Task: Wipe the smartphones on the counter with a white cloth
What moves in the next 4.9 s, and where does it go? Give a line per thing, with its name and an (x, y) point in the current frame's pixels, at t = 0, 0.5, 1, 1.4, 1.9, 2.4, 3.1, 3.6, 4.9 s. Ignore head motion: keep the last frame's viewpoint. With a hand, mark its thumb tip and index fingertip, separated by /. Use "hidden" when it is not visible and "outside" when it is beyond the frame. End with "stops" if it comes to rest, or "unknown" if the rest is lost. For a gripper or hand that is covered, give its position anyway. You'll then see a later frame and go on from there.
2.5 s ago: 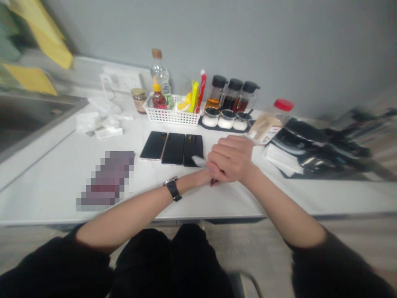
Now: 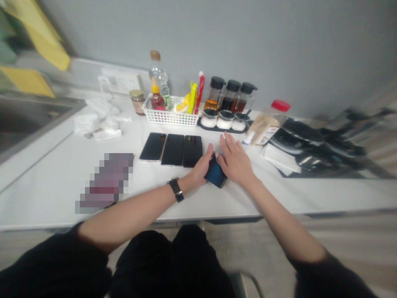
teal-backed smartphone: (218, 168) (218, 170) (217, 171) (218, 170) (217, 171) (222, 152) (216, 167) (224, 152) (222, 162)
white cloth: (220, 150) (225, 152) (219, 152) (221, 153) (216, 164) hidden hidden hidden (232, 147)
right hand: (216, 159)/(217, 140) (216, 156)/(225, 136) (213, 162)/(218, 142) (216, 161)/(218, 142) (212, 166)/(213, 146) (209, 166)/(208, 146) (211, 163)/(212, 144) (208, 171)/(208, 150) (229, 154)/(250, 131)

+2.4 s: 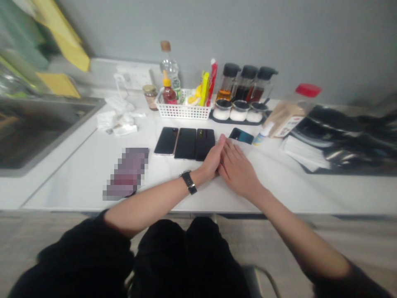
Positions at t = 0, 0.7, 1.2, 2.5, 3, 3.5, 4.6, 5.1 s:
teal-backed smartphone: (236, 145) (229, 161) (239, 146) (236, 155) (228, 151) (224, 155) (226, 154) (218, 141)
white cloth: hidden hidden hidden (247, 140) (235, 141) (218, 138) (227, 144) (214, 139)
left hand: (224, 135)/(234, 136) (226, 137)/(236, 139) (227, 136)/(236, 144) (239, 148)/(231, 136) (218, 133)/(240, 136) (214, 128)/(233, 128) (217, 129)/(239, 132) (204, 123)/(223, 119)
right hand: (222, 159)/(221, 139) (224, 157)/(225, 137) (221, 165)/(220, 143) (244, 147)/(268, 121) (223, 156)/(226, 132) (214, 145)/(215, 120) (211, 157)/(209, 126) (216, 149)/(214, 125)

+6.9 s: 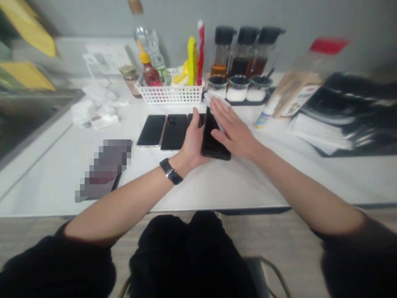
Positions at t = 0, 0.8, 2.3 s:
white cloth: (214, 101) (214, 99) (203, 129)
right hand: (210, 136)/(204, 102) (213, 132)/(199, 108) (212, 131)/(200, 132)

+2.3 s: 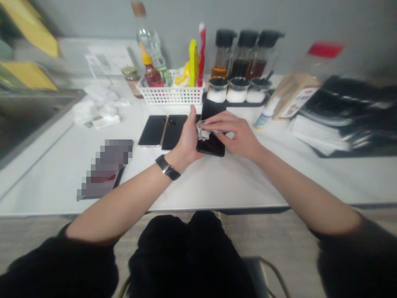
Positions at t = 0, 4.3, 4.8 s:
white cloth: (204, 130) (231, 106) (226, 126)
left hand: (196, 106)/(222, 110) (214, 106)/(223, 110) (220, 111)/(225, 110)
right hand: (213, 132)/(200, 132) (231, 107)/(235, 114) (218, 123)/(222, 123)

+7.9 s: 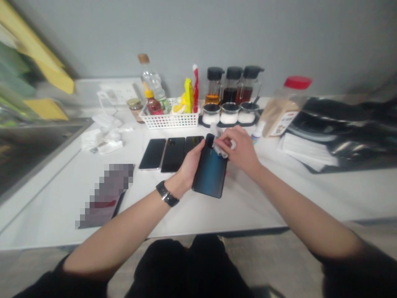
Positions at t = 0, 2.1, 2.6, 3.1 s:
teal-backed smartphone: (212, 167) (194, 149) (194, 141) (191, 137)
white cloth: (220, 145) (200, 163) (215, 149) (214, 150)
left hand: (206, 140)/(217, 146) (182, 134)/(203, 133) (178, 127)/(193, 130) (182, 123)/(168, 121)
right hand: (209, 146)/(215, 152) (198, 171)/(192, 169) (210, 149)/(209, 147) (215, 148)/(209, 143)

